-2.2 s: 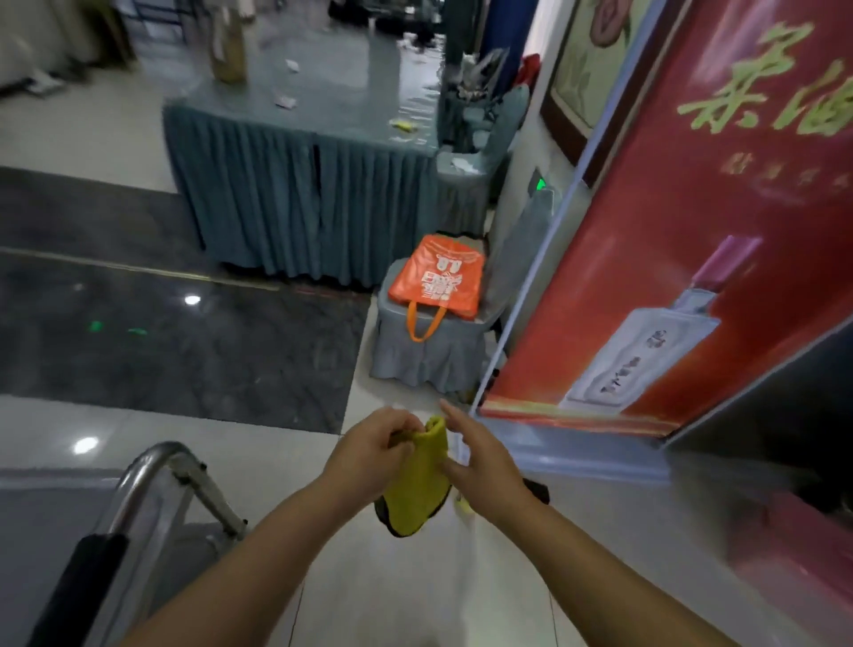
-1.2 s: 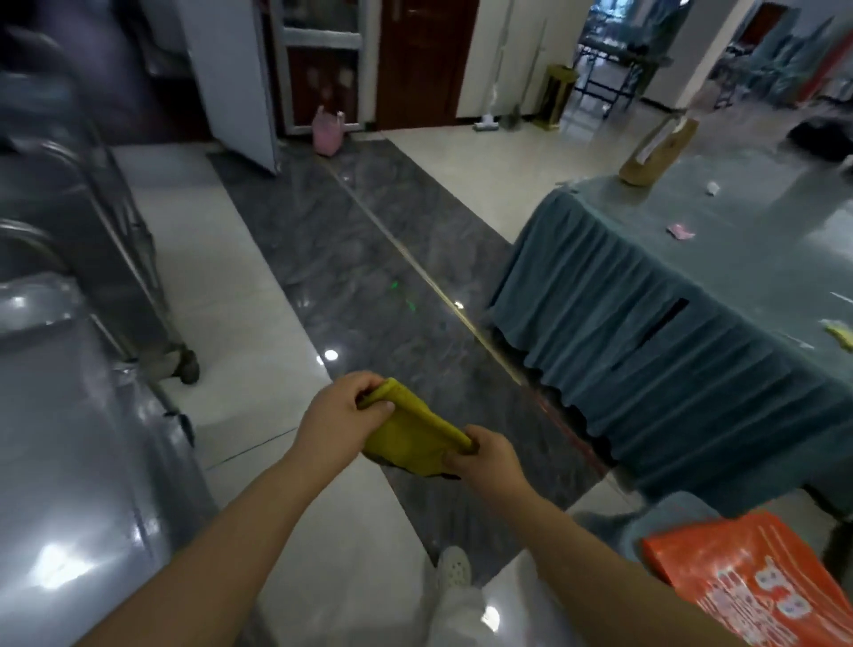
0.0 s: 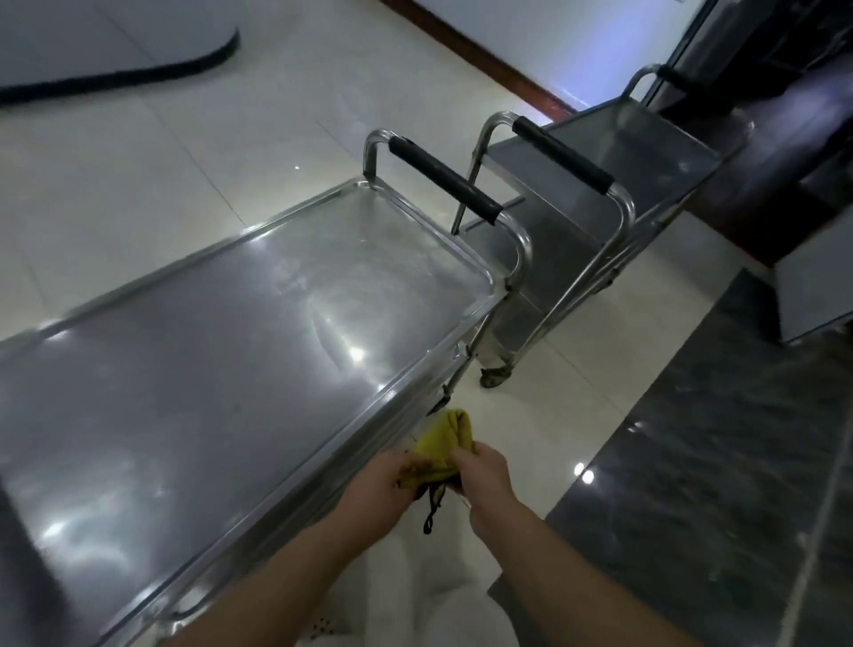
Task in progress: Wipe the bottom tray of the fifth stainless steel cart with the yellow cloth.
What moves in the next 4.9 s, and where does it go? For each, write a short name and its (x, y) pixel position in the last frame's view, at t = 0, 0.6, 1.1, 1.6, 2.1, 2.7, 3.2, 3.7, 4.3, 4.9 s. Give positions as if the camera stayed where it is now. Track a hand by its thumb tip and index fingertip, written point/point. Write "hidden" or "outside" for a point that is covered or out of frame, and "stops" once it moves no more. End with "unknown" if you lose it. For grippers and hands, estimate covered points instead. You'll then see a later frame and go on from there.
yellow cloth with black trim: (440, 450) (485, 373) (444, 439) (439, 458) (413, 397) (368, 402) (391, 374) (417, 397) (396, 401) (364, 385)
left hand: (418, 481)/(437, 468) (479, 381)/(480, 368) (446, 439)/(443, 444) (421, 456)/(415, 458) (364, 460)/(340, 466) (368, 459)/(335, 466) (372, 460)/(333, 459) (369, 461)/(334, 466) (367, 459)/(334, 465) (372, 462)/(335, 454)
right hand: (448, 463)/(440, 455) (491, 358)/(489, 361) (459, 477)/(444, 439) (444, 455)/(432, 442) (407, 412)/(410, 398) (363, 414)/(355, 398) (389, 383)/(382, 368) (414, 405)/(409, 392) (400, 413)/(386, 401) (363, 395)/(351, 387)

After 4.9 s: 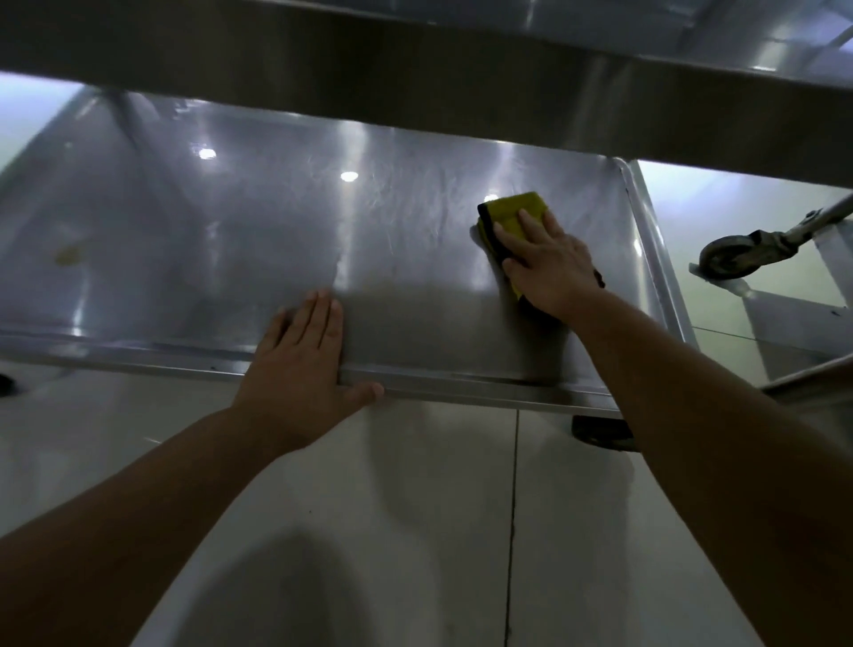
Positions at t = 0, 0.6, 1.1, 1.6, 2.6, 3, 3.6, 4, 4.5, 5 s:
yellow cloth with black trim: (524, 240) (432, 313) (359, 287) (340, 287) (360, 310) (90, 215) (191, 273) (128, 224) outside (67, 266)
left hand: (381, 380)/(331, 287) (266, 418)/(253, 318) (235, 425)/(251, 339) (84, 438)/(78, 329) outside outside outside outside outside outside
right hand: (504, 259)/(495, 223) (438, 337)/(405, 307) (355, 313)/(318, 292) (336, 307)/(309, 285) (328, 325)/(355, 287) (57, 237)/(70, 193) (195, 295)/(180, 250) (113, 249)/(111, 201) outside (78, 310)/(48, 266)

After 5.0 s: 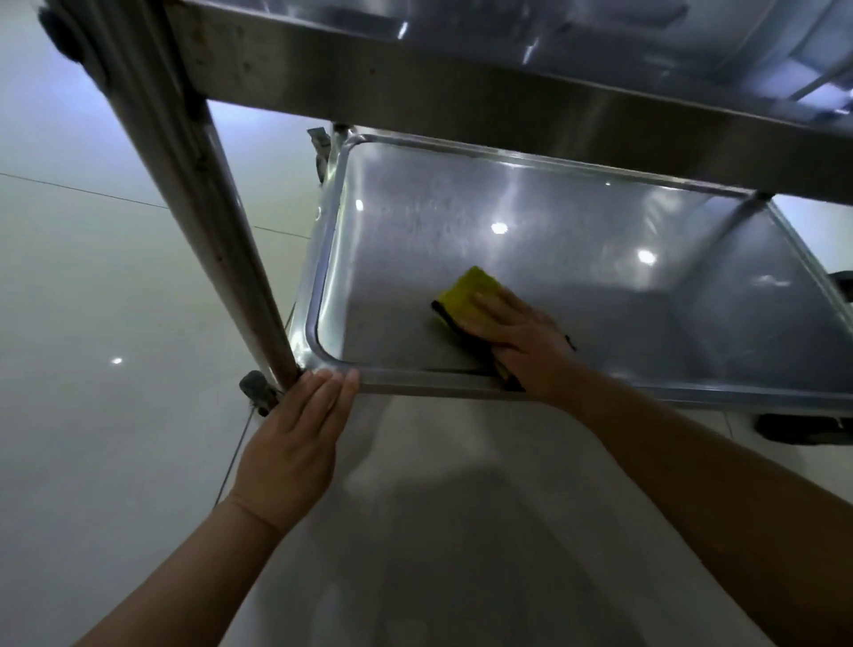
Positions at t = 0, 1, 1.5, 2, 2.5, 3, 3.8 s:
yellow cloth with black trim: (482, 310) (377, 233) (608, 323) (351, 359) (489, 366) (719, 386) (819, 372)
left hand: (315, 420)/(344, 367) (328, 412)/(341, 369) (334, 415)/(351, 367) (247, 478)/(271, 430) (428, 419)/(443, 386) (639, 420)/(641, 363) (679, 408)/(646, 347)
right hand: (492, 346)/(460, 309) (378, 264)/(351, 215) (591, 348)/(592, 304) (337, 412)/(337, 341) (495, 398)/(492, 359) (710, 431)/(729, 378) (792, 388)/(803, 341)

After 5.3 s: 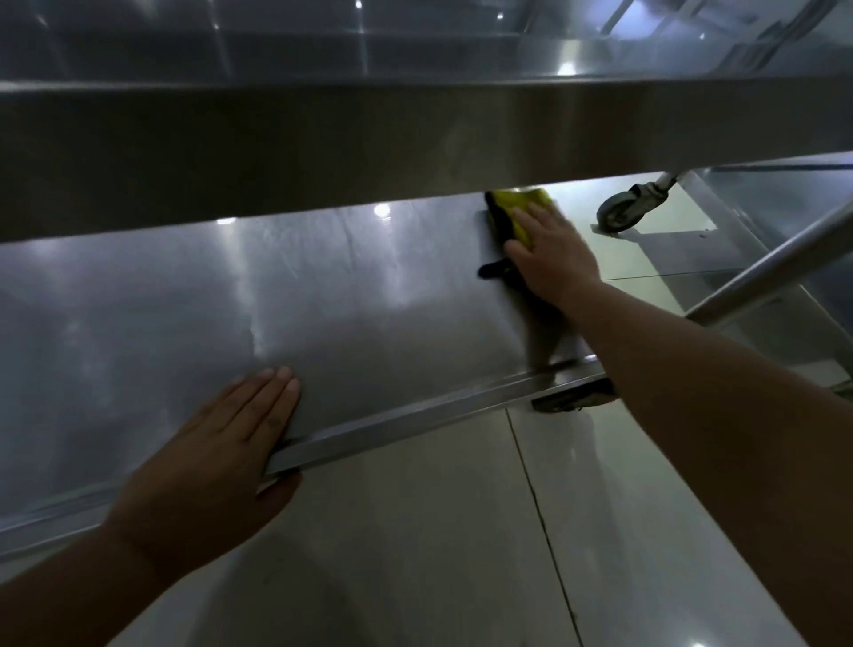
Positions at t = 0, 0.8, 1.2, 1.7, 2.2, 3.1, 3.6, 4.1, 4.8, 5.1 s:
yellow cloth with black trim: (524, 229) (123, 262) outside (400, 336) outside outside outside outside (106, 403) (376, 346)
left hand: (306, 452)/(290, 384) outside outside outside outside outside outside outside outside (215, 566)/(211, 548)
right hand: (509, 243)/(515, 208) (78, 290)/(105, 237) outside (360, 356)/(392, 317) outside outside outside outside (149, 426)/(89, 372) (387, 364)/(394, 324)

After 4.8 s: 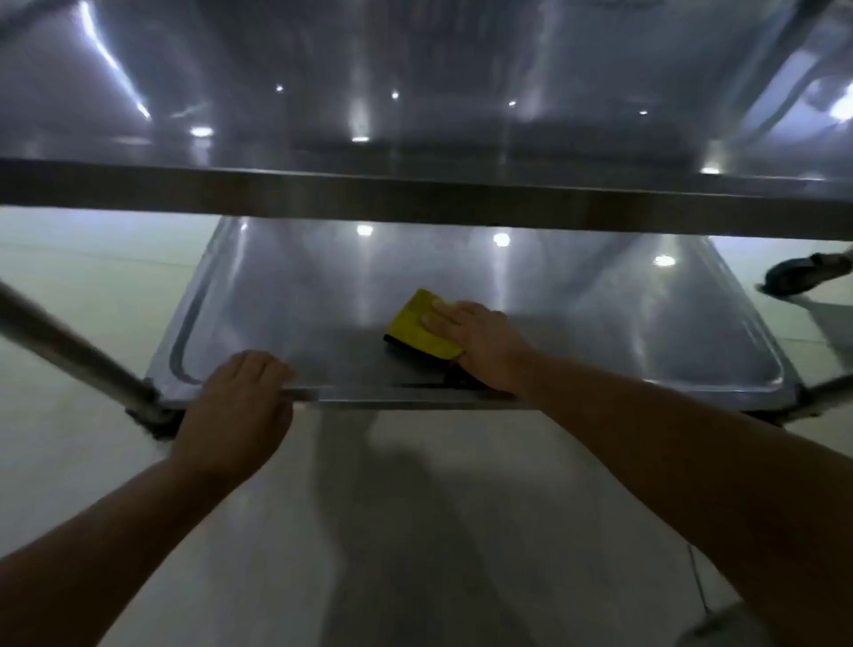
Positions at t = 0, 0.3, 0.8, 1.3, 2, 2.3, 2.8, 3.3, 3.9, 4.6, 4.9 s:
yellow cloth with black trim: (432, 331) (602, 336) outside hidden hidden hidden hidden hidden hidden hidden hidden
left hand: (278, 403)/(275, 395) (553, 419)/(554, 408) outside unknown
right hand: (452, 351)/(426, 310) (626, 345)/(624, 322) outside unknown

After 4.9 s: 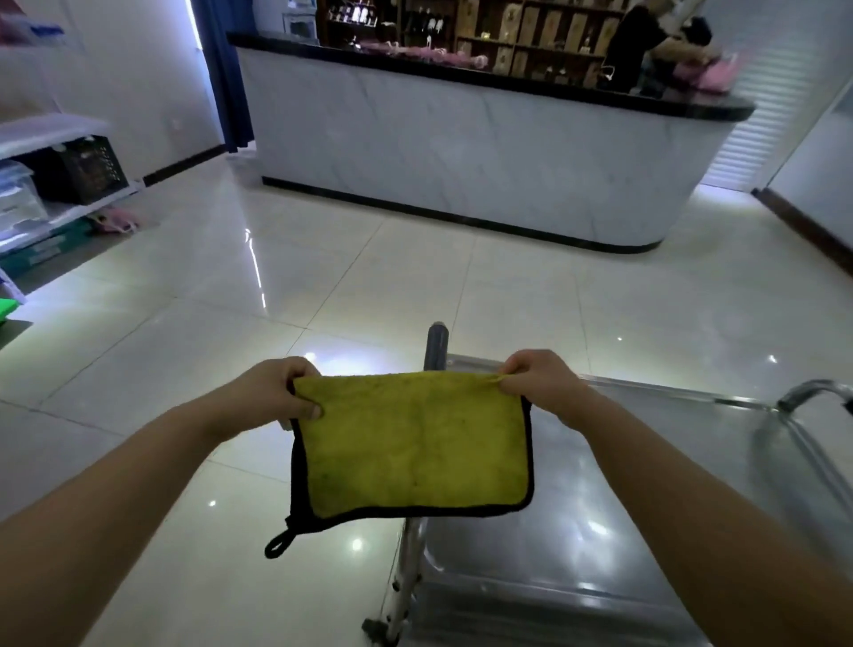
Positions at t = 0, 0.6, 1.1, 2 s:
yellow cloth with black trim: (413, 444) (420, 452) (428, 447) (542, 467)
stainless steel three-tier cart: (626, 507) (626, 507) (623, 511) (687, 540)
left hand: (316, 419)/(316, 400) (360, 408)/(354, 388) (448, 448)/(422, 401) (558, 474)/(532, 427)
right hand: (506, 387)/(501, 387) (500, 424)/(496, 412) (526, 545)/(520, 537) (666, 635)/(671, 588)

